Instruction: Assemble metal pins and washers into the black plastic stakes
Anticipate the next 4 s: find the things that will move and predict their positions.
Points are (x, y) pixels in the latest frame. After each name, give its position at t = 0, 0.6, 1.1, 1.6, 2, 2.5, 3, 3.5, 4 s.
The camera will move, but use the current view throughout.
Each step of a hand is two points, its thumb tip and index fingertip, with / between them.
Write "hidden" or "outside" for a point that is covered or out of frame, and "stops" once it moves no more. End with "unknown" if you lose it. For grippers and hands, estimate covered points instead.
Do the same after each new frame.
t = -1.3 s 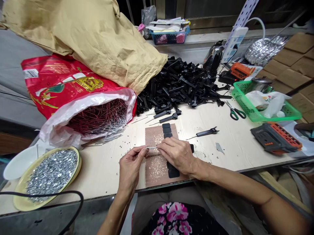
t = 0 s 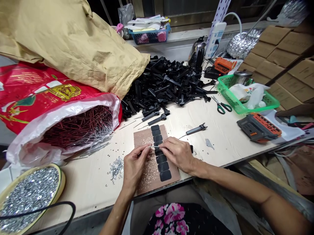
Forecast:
black plastic stake with metal pin: (160, 148) (161, 146) (163, 145) (162, 144) (162, 143) (162, 143) (166, 132) (165, 142) (166, 137)
left hand: (151, 149)/(151, 146) (152, 146)/(153, 146) (155, 146)/(154, 143) (153, 143)/(152, 140) (154, 143)/(152, 140) (156, 144)/(154, 141) (149, 151)/(145, 139) (151, 152)/(147, 140) (148, 153)/(148, 145)
right hand: (163, 148)/(159, 147) (163, 146)/(160, 146) (165, 146)/(162, 145) (165, 145)/(162, 145) (165, 145)/(162, 144) (165, 144)/(162, 143) (167, 132)/(168, 132) (167, 138)/(166, 139) (168, 137)/(168, 138)

